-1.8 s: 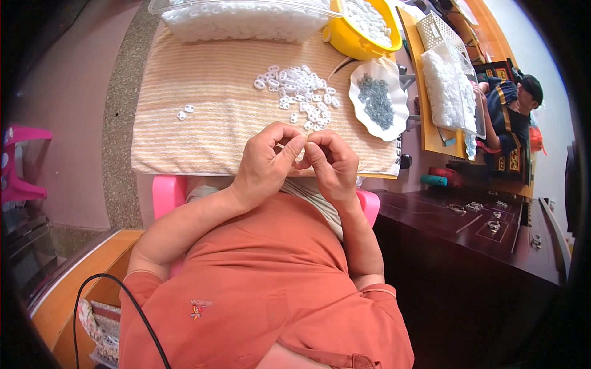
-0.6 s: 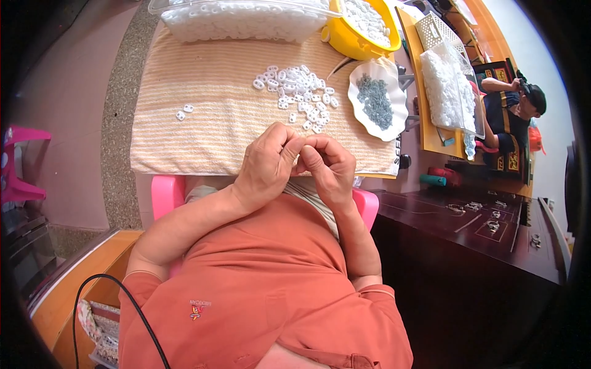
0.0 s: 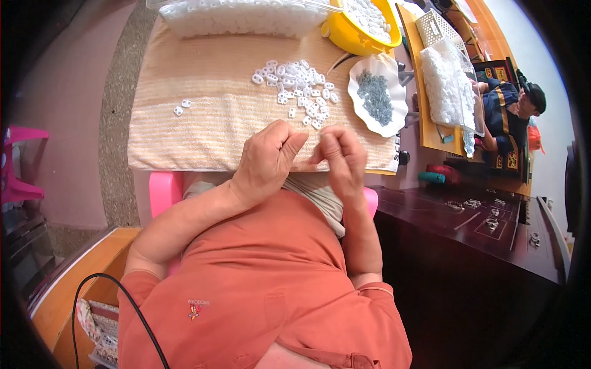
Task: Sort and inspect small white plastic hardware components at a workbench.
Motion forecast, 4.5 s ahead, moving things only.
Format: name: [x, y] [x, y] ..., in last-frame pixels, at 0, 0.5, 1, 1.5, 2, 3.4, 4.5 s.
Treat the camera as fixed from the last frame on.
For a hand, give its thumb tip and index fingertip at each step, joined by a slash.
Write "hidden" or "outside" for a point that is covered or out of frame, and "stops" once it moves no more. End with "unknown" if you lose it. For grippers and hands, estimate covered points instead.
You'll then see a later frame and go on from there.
left hand: [305, 138]/[291, 145] [304, 135]/[293, 143] [304, 135]/[293, 142] [303, 135]/[294, 142] [305, 134]/[294, 144] [300, 130]/[303, 143] [299, 136]/[303, 130]
right hand: [326, 136]/[319, 139] [344, 124]/[347, 123] [331, 139]/[330, 131] [333, 141]/[334, 141] [337, 144]/[334, 137] [305, 143]/[306, 138] [313, 138]/[310, 136]

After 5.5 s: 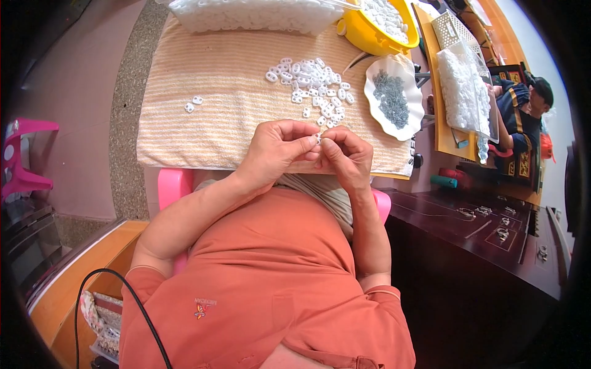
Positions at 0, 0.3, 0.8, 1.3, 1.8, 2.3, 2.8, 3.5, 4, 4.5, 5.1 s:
right hand: [326, 141]/[322, 141] [325, 143]/[321, 142] [324, 141]/[319, 145] [325, 142]/[319, 148] [330, 140]/[324, 141] [330, 141]/[326, 139] [324, 143]/[325, 142] [327, 143]/[326, 139] [357, 109]/[358, 99] [351, 103]/[357, 103] [346, 116]/[346, 109]

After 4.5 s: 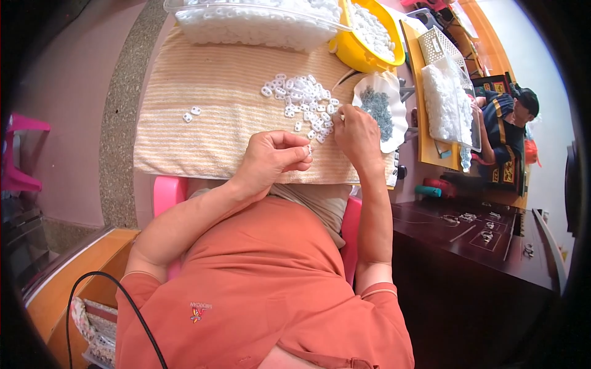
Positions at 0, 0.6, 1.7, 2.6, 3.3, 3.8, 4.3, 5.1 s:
white oval two-hole plastic housing: [338, 113] hidden hidden hidden [317, 147] stops
right hand: [339, 118]/[345, 118] [335, 130]/[334, 123] [324, 157]/[322, 149] [322, 158]/[320, 140] [316, 155]/[315, 139] [319, 156]/[317, 139] [318, 158]/[316, 140] [317, 160]/[314, 142]

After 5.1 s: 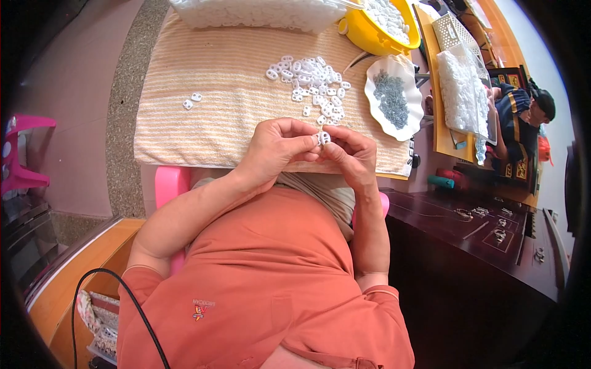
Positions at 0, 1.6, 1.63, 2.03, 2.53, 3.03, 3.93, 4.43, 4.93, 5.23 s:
white oval two-hole plastic housing: [325, 137] [326, 141] [326, 142] [326, 144] [326, 145] [325, 149] [326, 146] [370, 107] hidden hidden
right hand: [327, 147]/[324, 128] [328, 150]/[324, 131] [328, 150]/[324, 132] [329, 151]/[326, 132] [328, 154]/[326, 134] [323, 158]/[323, 139] [325, 155]/[322, 137] [370, 107]/[371, 104] [363, 91]/[363, 82] [348, 121]/[349, 111]

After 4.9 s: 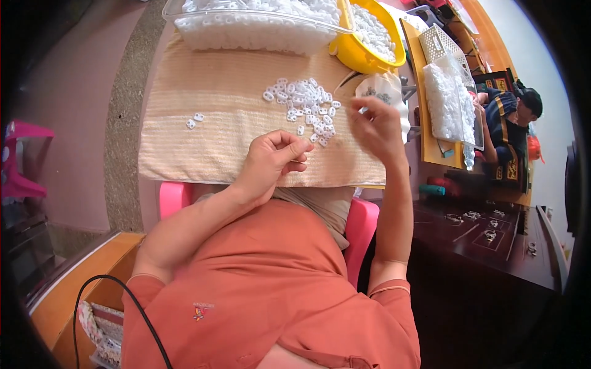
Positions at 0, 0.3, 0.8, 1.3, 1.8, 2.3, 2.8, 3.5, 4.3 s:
left hand: [303, 141]/[303, 146] [300, 140]/[301, 144] [300, 140]/[301, 143] [303, 142]/[303, 146] [312, 154]/[314, 150] [309, 147]/[312, 142] [307, 147]/[308, 144] [308, 150]/[309, 146] [307, 152]/[312, 146]
right hand: [353, 111]/[353, 102] [339, 139]/[340, 130] [333, 133]/[335, 128] [335, 128]/[335, 126] [322, 153]/[318, 154] [348, 148]/[352, 143] [343, 147]/[345, 141] [343, 147]/[339, 143] [329, 153]/[331, 149]

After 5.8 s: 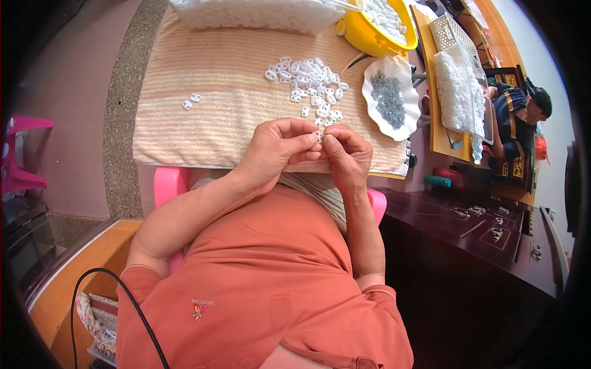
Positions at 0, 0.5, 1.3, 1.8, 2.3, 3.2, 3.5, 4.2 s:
right hand: [327, 139]/[326, 134] [324, 141]/[323, 137] [326, 142]/[322, 136] [328, 140]/[324, 135] [331, 126]/[332, 115] [338, 121]/[337, 115] [342, 131]/[340, 126] [340, 143]/[337, 136]

